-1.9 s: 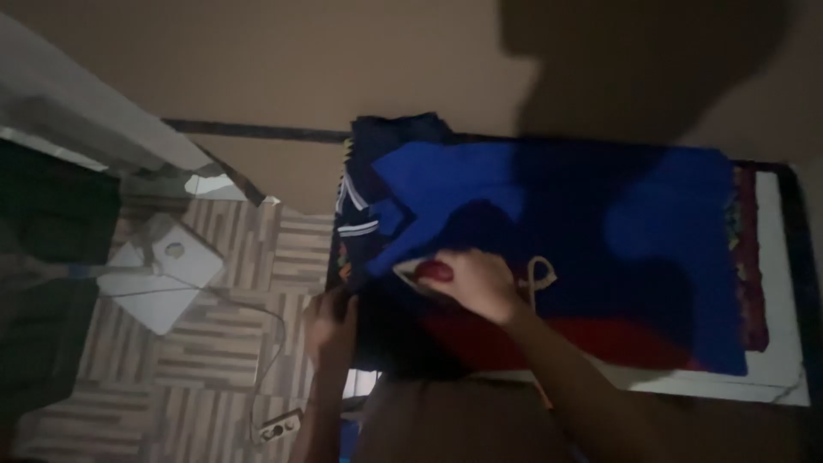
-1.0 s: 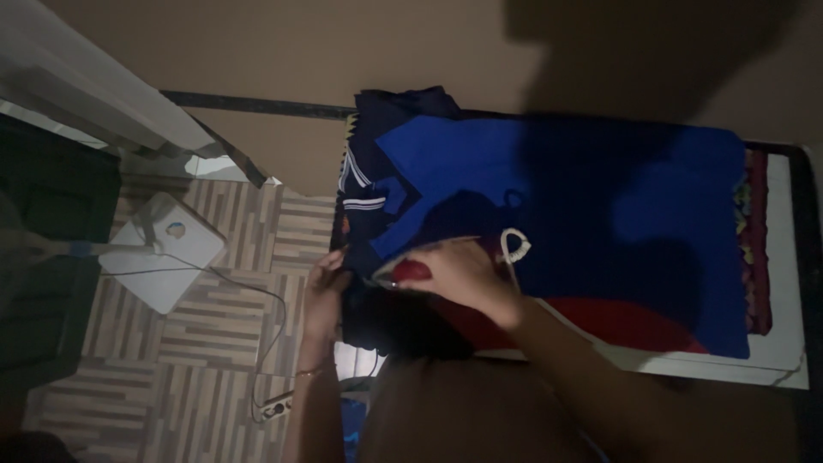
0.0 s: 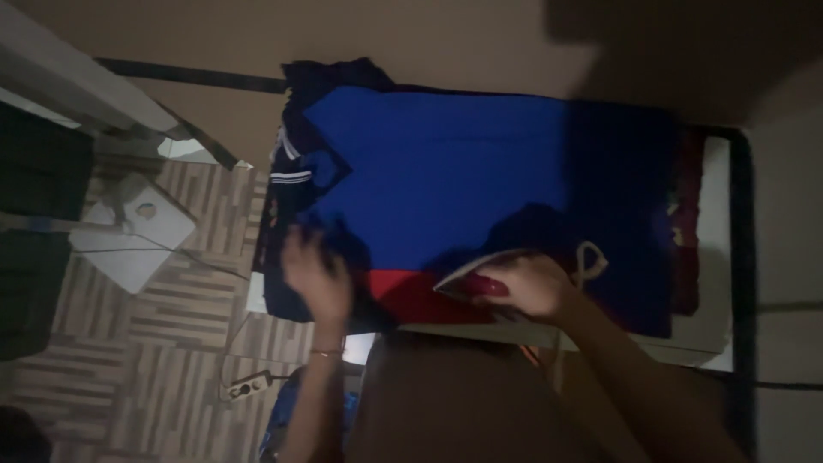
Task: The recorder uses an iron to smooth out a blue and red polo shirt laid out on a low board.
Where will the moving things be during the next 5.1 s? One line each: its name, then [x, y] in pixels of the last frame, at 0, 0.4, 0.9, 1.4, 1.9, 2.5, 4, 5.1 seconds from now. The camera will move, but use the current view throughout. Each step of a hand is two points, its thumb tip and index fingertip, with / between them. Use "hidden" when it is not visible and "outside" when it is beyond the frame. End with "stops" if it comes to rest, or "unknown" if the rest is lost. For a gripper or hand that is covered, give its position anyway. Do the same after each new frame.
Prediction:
red clothes iron: [492, 283] [592, 281] [643, 265] [633, 227] [574, 204] [495, 202] [400, 198] [619, 224]
left hand: [334, 257]/[318, 233] [445, 263]/[434, 234] [453, 266]/[437, 233] [456, 265]/[442, 233] [454, 261]/[438, 230] [370, 245]/[353, 217] [356, 247]/[338, 217] [445, 237]/[427, 206]
right hand: [486, 297]/[481, 274] [584, 289]/[592, 264] [631, 258]/[642, 245] [616, 215]/[634, 218] [554, 193]/[575, 195] [472, 208]/[482, 200] [380, 194]/[400, 181] [604, 219]/[619, 211]

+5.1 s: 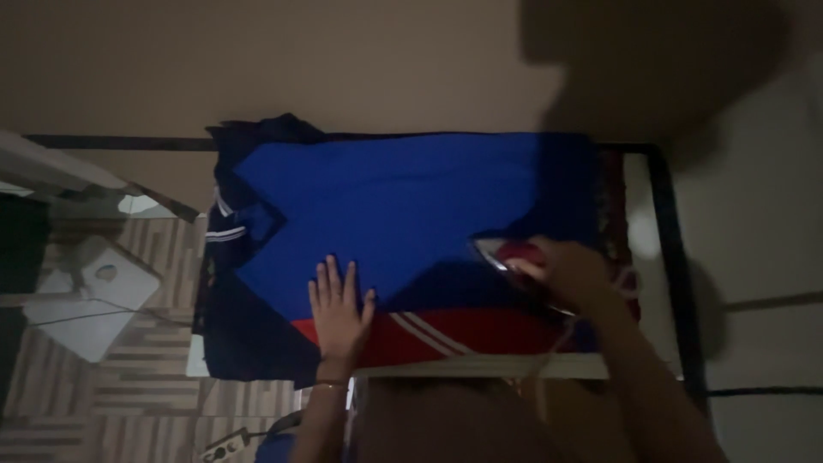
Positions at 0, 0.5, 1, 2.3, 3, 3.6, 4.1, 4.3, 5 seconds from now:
red clothes iron: [527, 266] [572, 263] [554, 220] [572, 280] [567, 272] [544, 249] [493, 235] [461, 242] [393, 228]
right hand: [510, 264]/[529, 252] [554, 256]/[571, 245] [534, 197]/[572, 193] [557, 274]/[576, 266] [555, 261]/[577, 260] [524, 241]/[548, 233] [475, 229]/[494, 226] [439, 252]/[451, 235] [370, 232]/[391, 219]

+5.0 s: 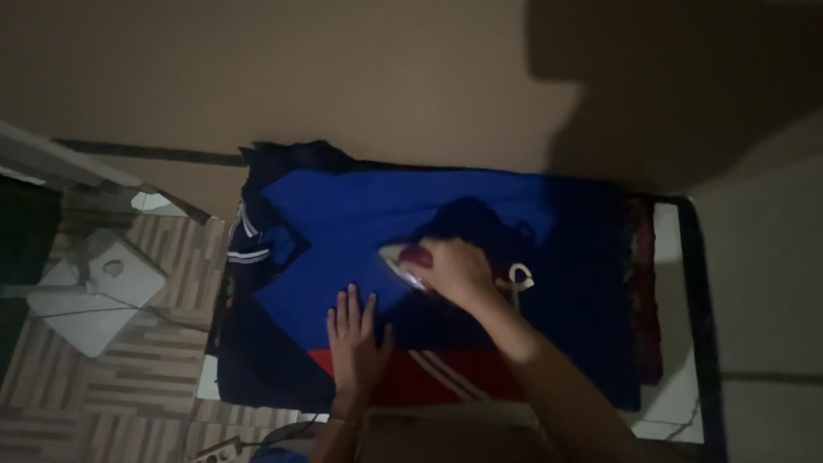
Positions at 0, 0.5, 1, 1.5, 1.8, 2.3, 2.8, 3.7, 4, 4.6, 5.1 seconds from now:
red clothes iron: [423, 265] [394, 255] [344, 250] [364, 296] [346, 294] [318, 302] [331, 311] [432, 317] [483, 310] [592, 338] [612, 313]
left hand: [387, 325]/[370, 293] [356, 331]/[343, 302] [291, 336]/[269, 303] [284, 336]/[262, 304] [283, 335]/[262, 304] [282, 336]/[259, 304] [269, 336]/[248, 303] [356, 337]/[338, 309] [362, 337]/[340, 308] [367, 338]/[346, 308] [369, 337]/[346, 308]
right hand: [400, 268]/[421, 255] [370, 250]/[392, 236] [320, 238]/[350, 233] [345, 310]/[356, 288] [322, 299]/[341, 284] [290, 310]/[310, 290] [308, 323]/[335, 298] [417, 331]/[431, 304] [467, 319]/[479, 294] [578, 338]/[596, 328] [598, 296]/[623, 289]

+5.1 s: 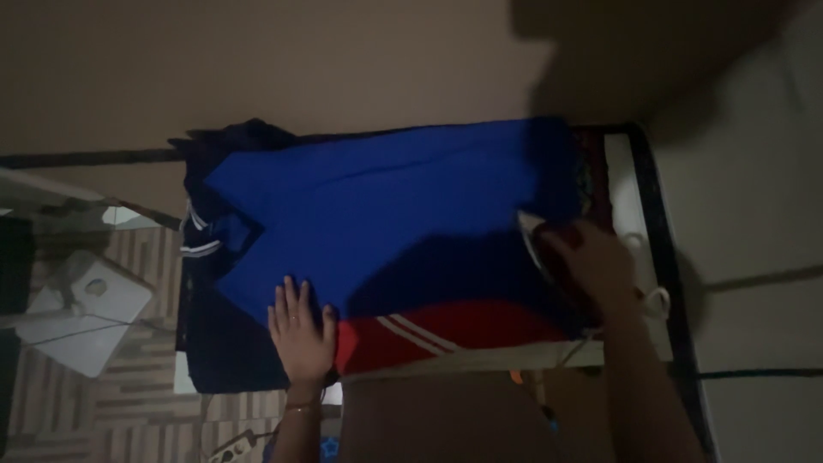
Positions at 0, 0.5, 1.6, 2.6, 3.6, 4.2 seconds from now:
red clothes iron: [562, 253] [550, 207] [467, 240] [357, 250] [277, 291] [341, 276]
left hand: [328, 307]/[303, 282] [328, 306]/[304, 282] [323, 310]/[301, 284] [262, 321]/[233, 291] [244, 321]/[210, 299] [252, 318]/[216, 297]
right hand: [545, 238]/[572, 229] [532, 187]/[569, 191] [452, 243]/[462, 232] [334, 249]/[353, 236] [259, 301]/[271, 277] [319, 279]/[339, 257]

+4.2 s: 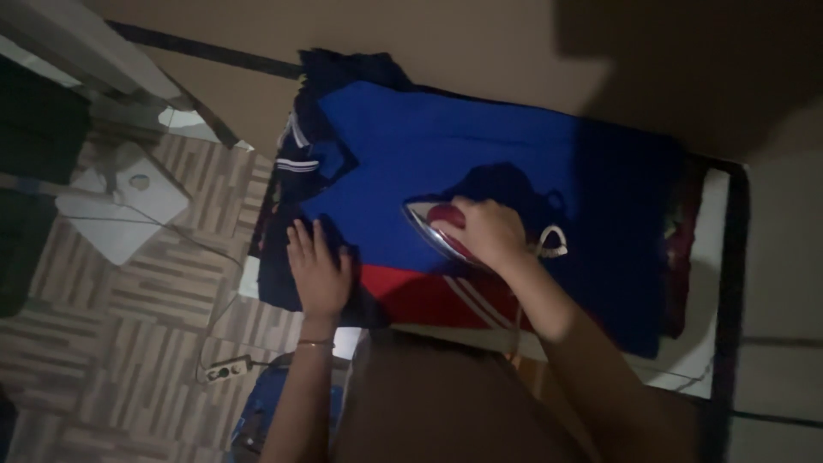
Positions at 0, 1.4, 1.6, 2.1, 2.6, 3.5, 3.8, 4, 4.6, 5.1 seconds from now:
red clothes iron: [451, 228] [629, 265] [635, 267] [655, 262] [646, 237] [442, 200] [397, 176] [375, 164] [403, 191] [368, 209]
left hand: [344, 249]/[316, 220] [466, 254]/[454, 219] [464, 252]/[451, 218] [470, 253]/[458, 218] [458, 255]/[447, 224] [341, 235]/[328, 202] [337, 241]/[324, 208] [336, 243]/[323, 210] [319, 234]/[295, 205] [323, 235]/[302, 205]
right hand: [432, 225]/[450, 209] [616, 259]/[630, 253] [623, 262]/[644, 253] [642, 249]/[664, 249] [633, 222]/[660, 217] [422, 202]/[432, 196] [377, 163]/[401, 165] [355, 152]/[380, 150] [385, 189]/[403, 180] [348, 211]/[363, 194]

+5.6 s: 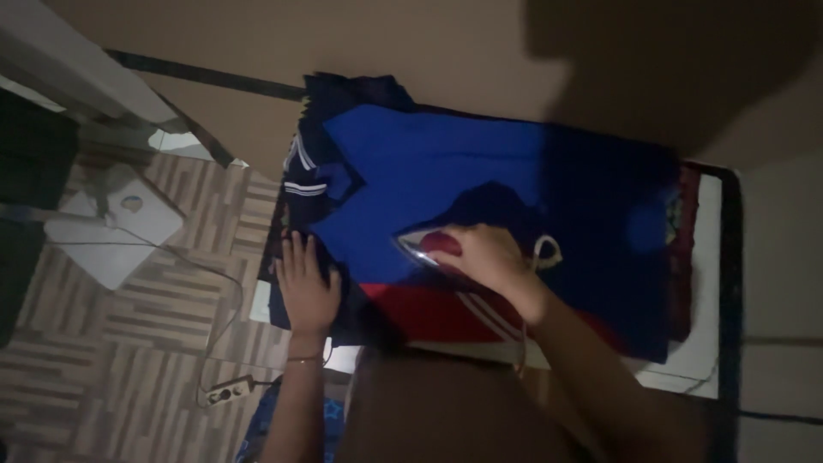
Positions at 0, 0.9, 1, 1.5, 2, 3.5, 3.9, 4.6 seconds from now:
red clothes iron: [447, 250] [599, 263] [613, 266] [675, 243] [651, 240] [381, 223] [361, 230] [400, 234]
left hand: [334, 267]/[311, 236] [453, 275]/[436, 243] [454, 271]/[437, 239] [460, 266]/[444, 234] [456, 264]/[442, 232] [331, 263]/[296, 220] stops
right hand: [431, 254]/[441, 235] [586, 260]/[593, 247] [602, 268]/[610, 251] [666, 223]/[698, 223] [638, 235]/[659, 219] [358, 229]/[370, 220] [345, 238]/[359, 222] [383, 244]/[394, 224]

